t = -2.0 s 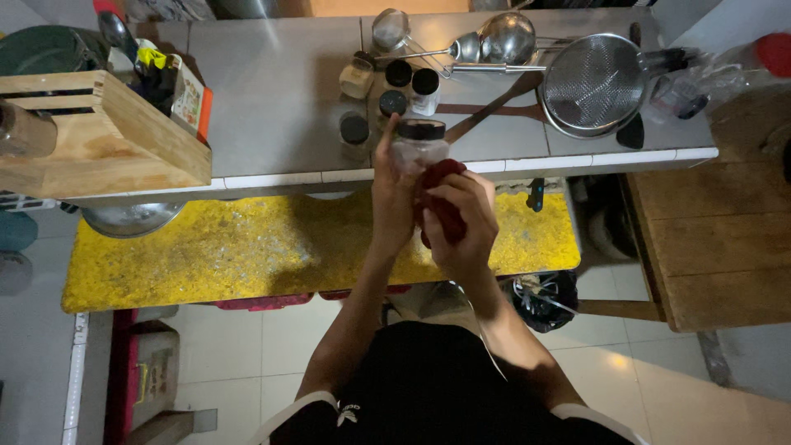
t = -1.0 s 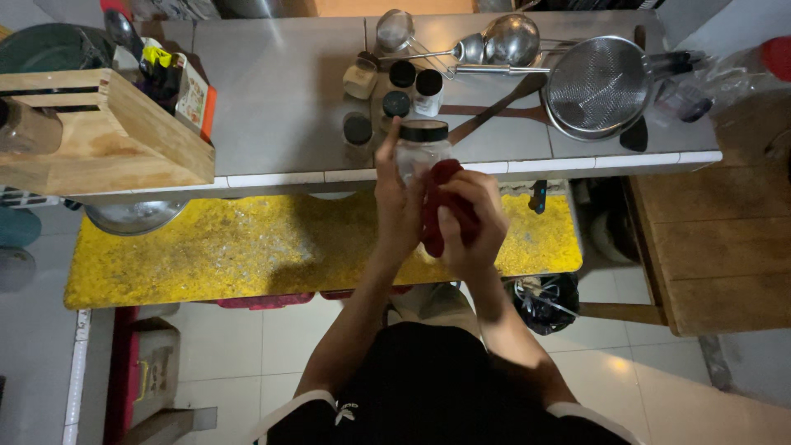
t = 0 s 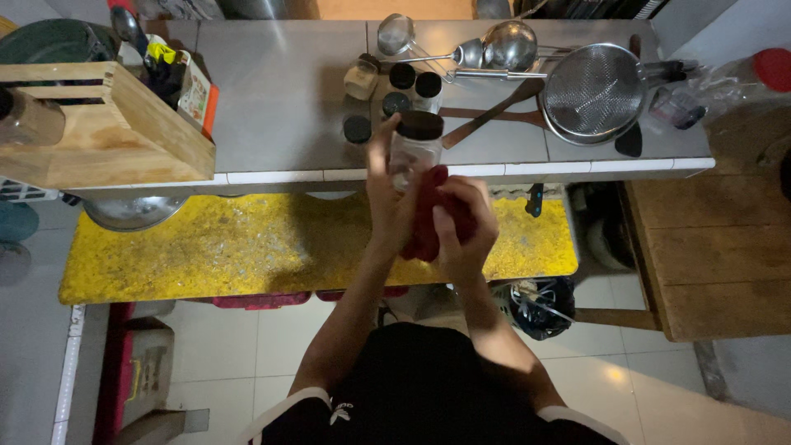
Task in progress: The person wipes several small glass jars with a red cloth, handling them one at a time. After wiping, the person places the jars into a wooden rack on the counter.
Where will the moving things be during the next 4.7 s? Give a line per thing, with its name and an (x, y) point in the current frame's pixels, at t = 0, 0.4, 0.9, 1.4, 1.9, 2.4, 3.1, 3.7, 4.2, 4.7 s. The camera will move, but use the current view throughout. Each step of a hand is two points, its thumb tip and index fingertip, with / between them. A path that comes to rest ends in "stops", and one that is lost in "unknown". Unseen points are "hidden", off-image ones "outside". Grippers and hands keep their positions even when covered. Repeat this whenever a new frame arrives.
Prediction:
clear square jar with black lid: (417, 146) (424, 154) (418, 156) (425, 159) (411, 151) (431, 159) (408, 147) (428, 170) (421, 189) (417, 190)
red cloth: (435, 215) (461, 195) (453, 192) (461, 193) (443, 203) (466, 190) (445, 214) (496, 184) (480, 196) (476, 197)
left hand: (423, 160)/(395, 119) (417, 170)/(395, 127) (420, 164)/(391, 121) (433, 172)/(401, 121) (414, 161)/(386, 121) (435, 172)/(404, 121) (409, 160)/(373, 128) (426, 180)/(416, 144) (435, 195)/(407, 146) (414, 173)/(401, 159)
right hand: (441, 207)/(443, 190) (475, 177)/(473, 163) (456, 184)/(458, 168) (460, 182)/(462, 166) (442, 200)/(447, 180) (472, 167)/(470, 155) (442, 215)/(441, 189) (501, 174)/(503, 154) (480, 195)/(466, 168) (491, 168)/(455, 153)

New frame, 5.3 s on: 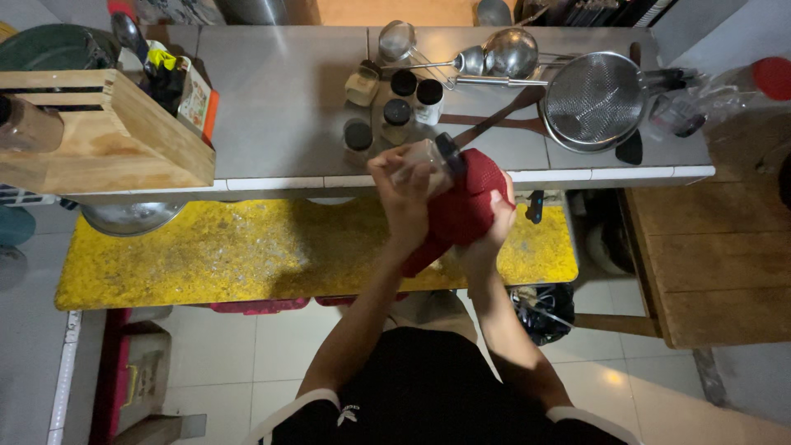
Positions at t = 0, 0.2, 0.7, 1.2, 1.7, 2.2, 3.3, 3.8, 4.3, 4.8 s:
clear square jar with black lid: (429, 168) (438, 163) (446, 165) (458, 166) (435, 178) (416, 208) (404, 164) (402, 157) (413, 148) (413, 164)
red cloth: (462, 206) (468, 212) (470, 224) (482, 227) (470, 211) (481, 212) (440, 201) (437, 196) (447, 189) (454, 193)
left hand: (417, 169)/(401, 155) (430, 174)/(407, 158) (464, 194)/(421, 171) (475, 198)/(446, 185) (457, 210)/(441, 190) (421, 216)/(405, 176) (397, 172)/(371, 166) (406, 167)/(376, 159) (430, 168)/(393, 152) (433, 186)/(413, 160)
right hand: (500, 196)/(484, 167) (499, 207)/(491, 172) (485, 219)/(490, 190) (492, 219)/(495, 195) (474, 199)/(471, 179) (475, 192)/(456, 179) (459, 179)/(452, 159) (428, 191)/(437, 162) (445, 185)/(445, 156) (447, 181)/(445, 156)

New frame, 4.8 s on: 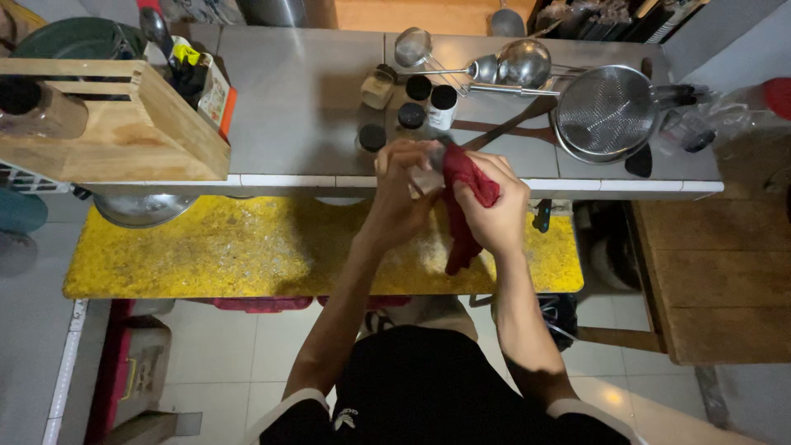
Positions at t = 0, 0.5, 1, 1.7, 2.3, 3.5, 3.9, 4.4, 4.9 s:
clear square jar with black lid: (429, 166) (428, 195) (424, 191) (438, 175) (435, 179) (426, 190) (408, 192) stops
red cloth: (467, 195) (489, 211) (474, 211) (475, 208) (499, 206) (482, 207) (457, 205) (478, 225) (449, 198)
left hand: (446, 188)/(430, 161) (434, 212)/(416, 157) (408, 165)/(382, 146) (419, 169)/(399, 146) (444, 191)/(422, 148) (426, 184)/(410, 152) (414, 190)/(391, 170) (403, 187)/(387, 166) (420, 196)/(393, 175)
right hand: (461, 183)/(460, 159) (480, 202)/(464, 181) (485, 190)/(467, 173) (478, 203)/(485, 182) (494, 189)/(491, 168) (483, 198)/(483, 167) (450, 219)/(442, 186) (493, 214)/(485, 188) (443, 213)/(439, 171)

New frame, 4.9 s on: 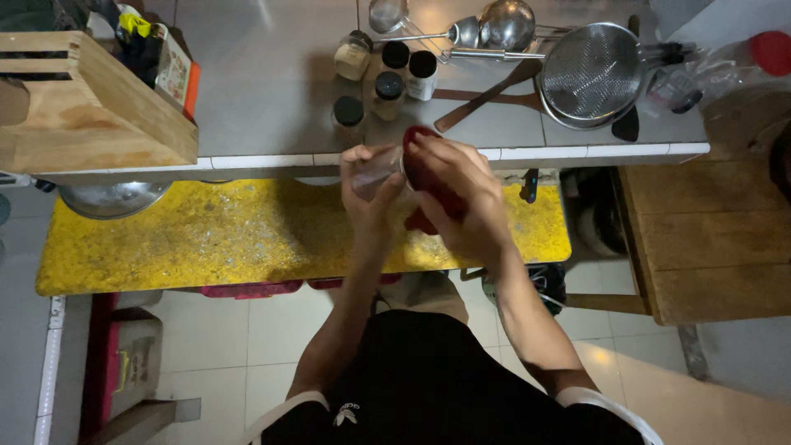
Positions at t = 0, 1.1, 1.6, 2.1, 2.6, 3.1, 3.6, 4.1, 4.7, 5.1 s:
clear square jar with black lid: (383, 172) (409, 198) (399, 176) (412, 164) (441, 128) (457, 94) (460, 87) (453, 79) (342, 110) (260, 123)
red cloth: (429, 180) (444, 210) (444, 188) (460, 180) (515, 127) (490, 115) (488, 109) (483, 112) (475, 112) (475, 112)
left hand: (399, 178)/(370, 158) (426, 211)/(391, 187) (398, 174)/(376, 166) (420, 162)/(394, 154) (420, 129)/(423, 117) (427, 95)/(456, 87) (433, 93)/(459, 83) (450, 97)/(423, 77) (336, 128)/(319, 102) (249, 141)/(235, 116)
right hand: (423, 197)/(416, 152) (446, 155)/(423, 174) (433, 175)/(437, 158) (451, 161)/(458, 154) (530, 110)/(530, 101) (482, 115)/(502, 91) (471, 119)/(494, 86) (483, 100)/(507, 72) (394, 113)/(392, 93) (282, 144)/(281, 116)

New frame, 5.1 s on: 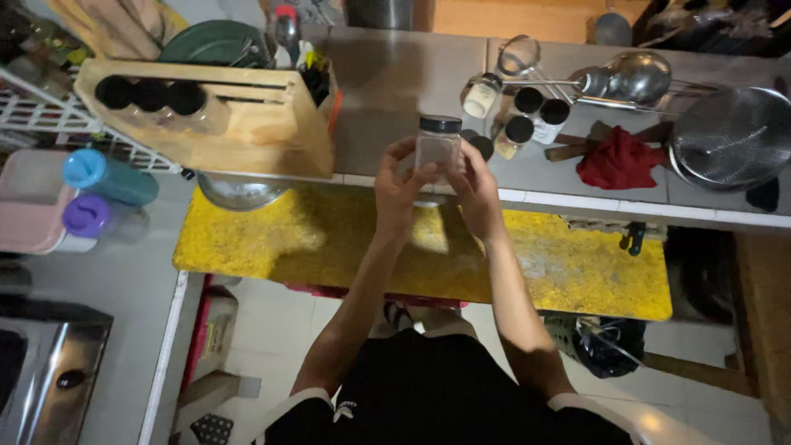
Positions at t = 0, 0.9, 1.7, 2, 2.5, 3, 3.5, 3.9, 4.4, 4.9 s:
clear square jar with black lid: (438, 148) (335, 144) (279, 113) (285, 116) (288, 113) (291, 113) (291, 104) stops
left hand: (431, 165)/(414, 139) (335, 169)/(315, 146) (287, 138)/(261, 107) (291, 140)/(269, 109) (302, 140)/(271, 105) (309, 153)/(267, 114) (343, 199)/(321, 161) (439, 220)/(432, 184) (551, 250)/(553, 214) (584, 260)/(591, 227)
right hand: (451, 170)/(451, 143) (357, 173)/(355, 128) (310, 142)/(309, 104) (305, 152)/(309, 116) (305, 156)/(312, 118) (314, 155)/(322, 120) (354, 186)/(362, 154) (451, 217)/(463, 185) (576, 253)/(587, 222) (610, 267)/(620, 242)

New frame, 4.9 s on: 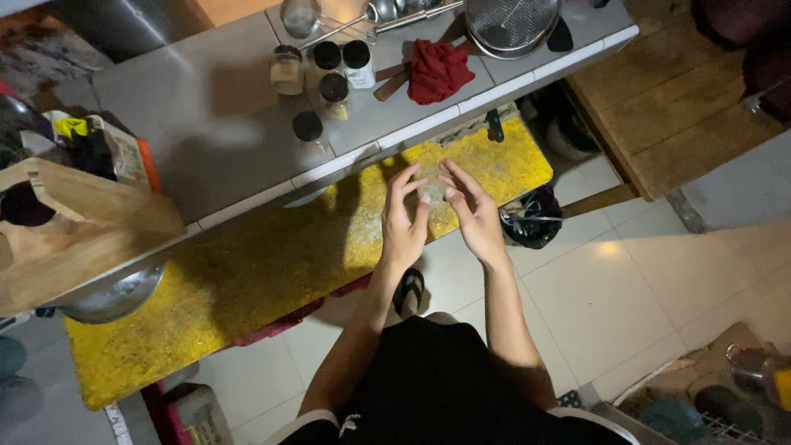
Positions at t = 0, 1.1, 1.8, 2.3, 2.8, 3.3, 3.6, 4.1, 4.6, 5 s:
clear jar with dark lid: outside outside outside (587, 7) outside (587, 13) (528, 47) (439, 108) (380, 126) (364, 108)
left hand: (427, 197)/(415, 167) (531, 93)/(532, 60) (597, 15)/outside (581, 29)/outside (625, 7)/outside (567, 7)/(580, 25) (496, 43)/(525, 51) (412, 108)/(432, 107) (355, 127)/(380, 132) (341, 117)/(362, 107)
right hand: (449, 192)/(448, 164) (549, 105)/(552, 83) (620, 25)/(632, 8) (596, 28)/(604, 12) (634, 15)/outside (625, 7)/outside (558, 46)/(558, 21) (464, 114)/(455, 94) (426, 108)/(418, 91) (431, 114)/(444, 56)

